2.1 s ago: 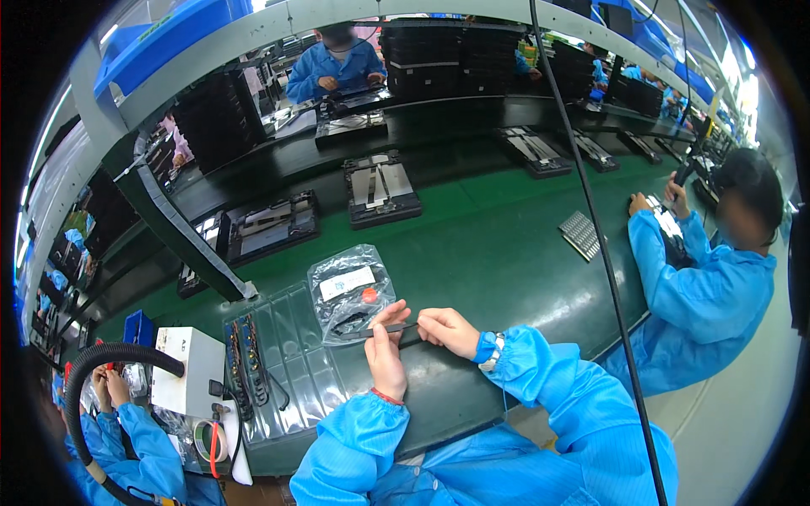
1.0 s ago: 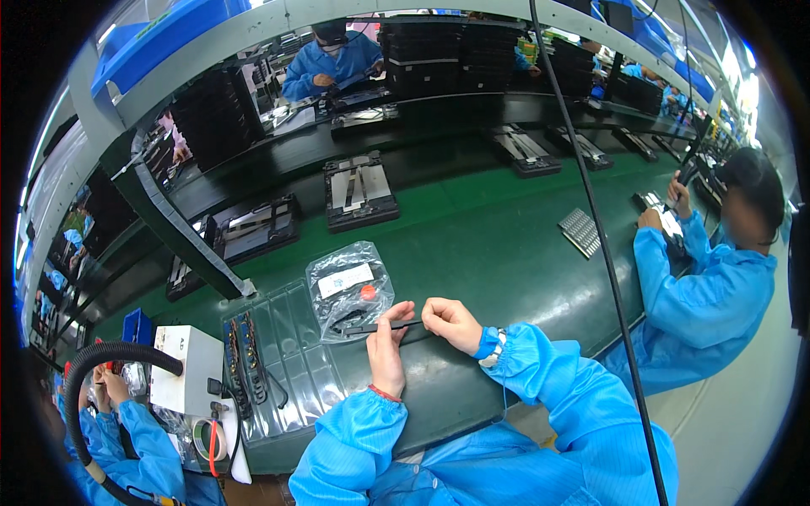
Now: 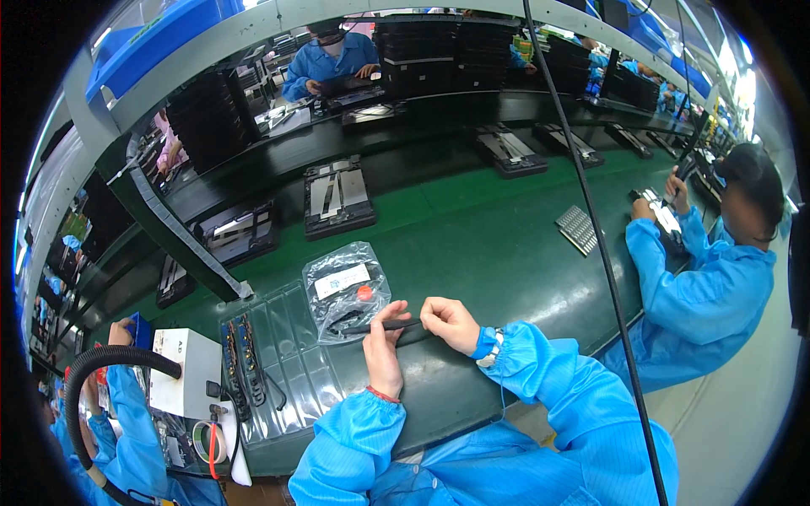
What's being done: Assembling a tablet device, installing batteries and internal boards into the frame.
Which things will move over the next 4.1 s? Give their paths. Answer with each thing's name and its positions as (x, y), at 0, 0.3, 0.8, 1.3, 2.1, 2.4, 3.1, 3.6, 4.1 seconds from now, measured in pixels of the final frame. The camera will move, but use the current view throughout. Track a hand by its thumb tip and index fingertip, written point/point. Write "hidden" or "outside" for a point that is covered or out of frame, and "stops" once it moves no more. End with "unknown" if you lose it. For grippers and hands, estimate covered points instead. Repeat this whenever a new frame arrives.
black tweezers: (383, 325) (379, 322) (376, 326) (376, 321) (391, 324) (398, 333) hidden hidden hidden
open tablet with silver batteries: (510, 149) (510, 149) (510, 149) (510, 149) (510, 149) (510, 149) (461, 154) (468, 177) (448, 322)
left hand: (372, 317)/(394, 300) (365, 317)/(379, 297) (354, 320)/(375, 310) (369, 319)/(378, 304) (393, 319)/(396, 298) (409, 331)/(392, 299) (416, 345)/(388, 309) (424, 334)/(408, 298) (447, 420)/(446, 397)
right hand: (418, 317)/(424, 326) (421, 311)/(427, 321) (415, 326)/(418, 328) (419, 314)/(422, 325) (407, 329)/(398, 291) (414, 308)/(391, 284) (477, 191)/(470, 166) (490, 200)/(479, 184) (476, 387)/(470, 359)

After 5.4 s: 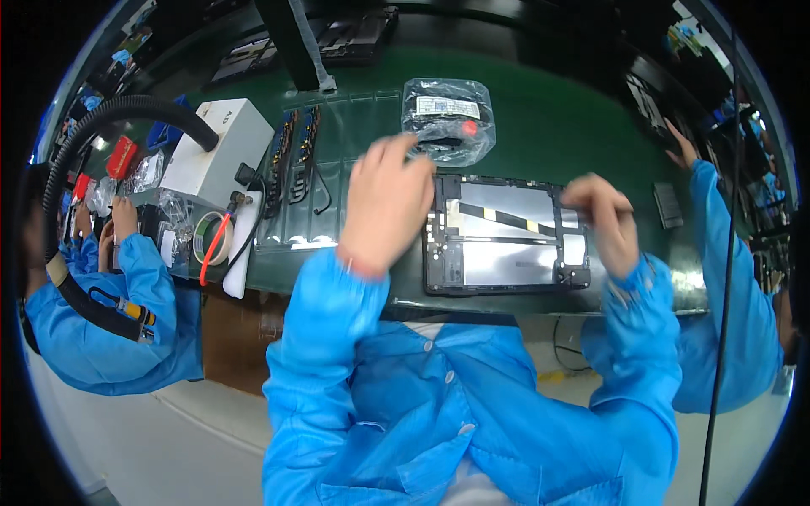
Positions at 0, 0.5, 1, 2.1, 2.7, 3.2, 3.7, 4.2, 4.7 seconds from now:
black tweezers: (607, 210) (480, 148) (494, 151) (207, 321) (258, 309) (562, 167) (554, 187) (555, 189) (569, 182)
left hand: (422, 179)/(425, 167) (427, 160)/(433, 144) unknown
right hand: (584, 191)/(565, 198) (464, 155)/(460, 140) (477, 157)/(474, 144) (180, 335)/(180, 338) (239, 318)/(231, 317) (539, 167)/(534, 156) (535, 192)/(529, 181) (538, 191)/(533, 181) (542, 182)/(538, 175)

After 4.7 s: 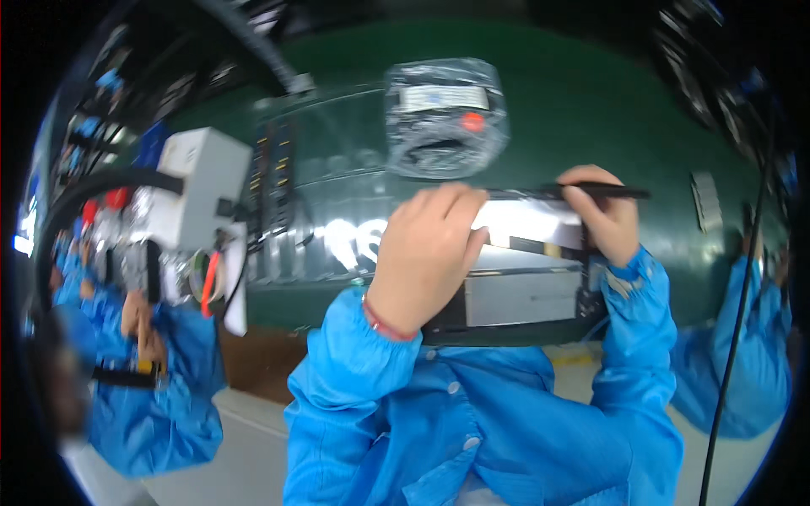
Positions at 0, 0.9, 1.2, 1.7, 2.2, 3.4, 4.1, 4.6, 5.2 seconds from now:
black tweezers: (601, 191) (685, 304) (557, 296) (550, 282) (502, 332) (414, 358) (423, 374) (430, 379) (451, 379)
black flex cable with camera module: hidden (261, 158) (370, 193) (515, 255) (518, 271) (403, 306) (388, 343) (374, 332) (383, 358)
left hand: (476, 227)/(482, 197) (262, 164)/(258, 158) (353, 236)/(341, 223) (498, 306)/(511, 292) (486, 306)/(498, 298) (397, 333)/(397, 323) (279, 337)/(277, 330) (293, 356)/(293, 353) (362, 355)/(343, 342)
right hand: (568, 191)/(563, 180) (662, 272)/(660, 254) (503, 303)/(465, 288) (494, 287)/(483, 267) (512, 324)/(499, 291) (424, 348)/(405, 320) (430, 363)/(403, 331) (424, 364)/(396, 341) (420, 381)/(402, 352)

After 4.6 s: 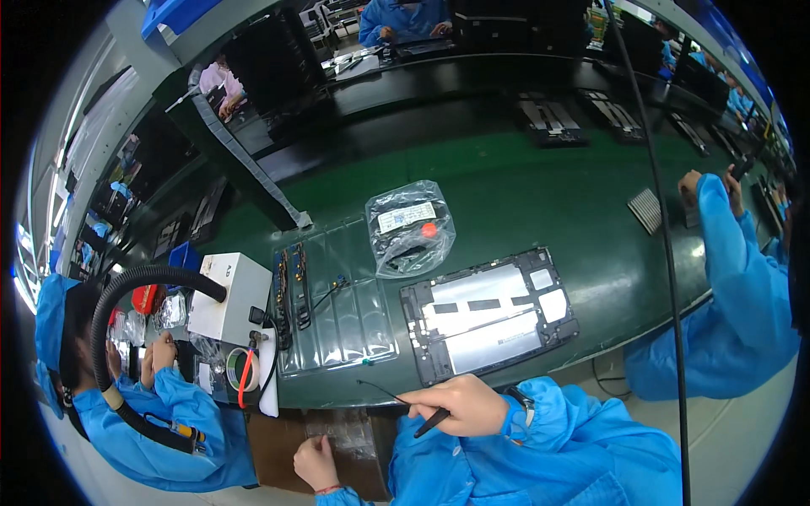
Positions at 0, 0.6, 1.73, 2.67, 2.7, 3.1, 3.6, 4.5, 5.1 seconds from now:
black tweezers: (433, 421) (447, 412) (494, 419) (498, 299) (498, 300) (500, 307) (569, 259) (584, 248) (577, 255)
black flex cable with camera module: (382, 390) (390, 403) (420, 400) (477, 272) (478, 272) (495, 271) (514, 269) (526, 272) (528, 269)
left hand: (319, 443)/(319, 441) (374, 406)/(357, 391) (369, 388)/(364, 383) (449, 267)/(464, 240) (454, 265)/(469, 235) (461, 281)/(479, 237) (450, 292)/(480, 263) (458, 300)/(485, 275) (484, 291)/(489, 289)
right hand: (426, 411)/(400, 393) (422, 418)/(404, 396) (442, 412)/(435, 399) (499, 276)/(488, 265) (499, 278)/(488, 267) (504, 284)/(496, 270) (557, 262)/(553, 246) stops

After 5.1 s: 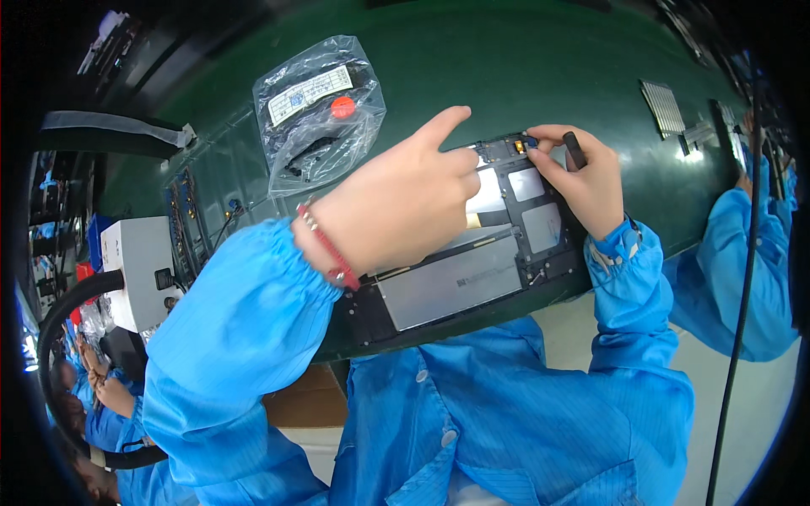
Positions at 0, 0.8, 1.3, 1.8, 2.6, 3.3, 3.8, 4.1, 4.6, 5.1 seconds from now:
black tweezers: (576, 152) (445, 183) (437, 161) hidden hidden (372, 217) (558, 204) (567, 222) (662, 117) outside
open tablet with silver batteries: (449, 238) (431, 248) (445, 283) (627, 290) (496, 389) (430, 236) (429, 250) (432, 249) (557, 96) outside
black flex cable with camera module: (499, 159) hidden hidden hidden hidden hidden (456, 174) (456, 174) hidden hidden
left hand: (430, 203)/(437, 196) (447, 336)/(472, 305) (456, 297)/(464, 275) (554, 373)/(625, 376) (498, 317)/(476, 278) (417, 357)/(420, 323) (383, 334)/(330, 303) (384, 334)/(338, 301) (433, 279)/(394, 221) (401, 306)/(407, 285)
right hand: (538, 152)/(535, 134) (464, 173)/(431, 153) (473, 174)/(441, 156) (572, 35)/(559, 14) (466, 213)/(437, 99) (399, 193)/(394, 171) (554, 207)/(557, 167) (555, 222)/(559, 184) (636, 108)/(619, 97) outside

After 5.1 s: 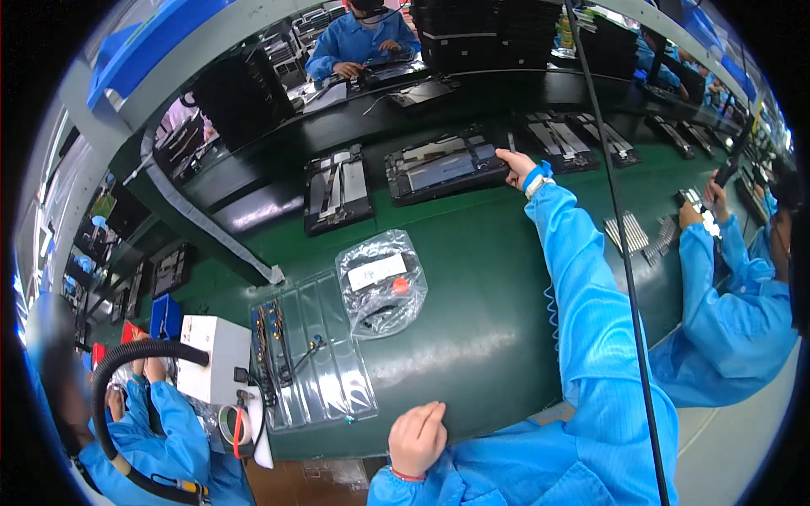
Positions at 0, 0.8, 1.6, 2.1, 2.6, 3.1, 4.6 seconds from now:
black tweezers: (511, 144) hidden hidden hidden (518, 396) hidden (423, 301)
open tablet with silver batteries: (445, 164) (346, 244) (346, 244) (346, 244) (346, 244) (346, 244) hidden
open tablet with silver batteries: (557, 139) (550, 132) (445, 308) (473, 390) (456, 371) (442, 386) (444, 381)
left hand: (435, 421)/(440, 405) (438, 422)/(445, 408) (461, 360)/(423, 326) (441, 391)/(435, 348) (449, 430)/(443, 402) (441, 436)/(437, 426) unknown
right hand: (497, 147)/(498, 155) (558, 147)/(557, 151) (537, 330)/(525, 321) (546, 338)/(519, 337) (506, 379)/(498, 382) (462, 336)/(445, 362) (409, 313)/(398, 302)

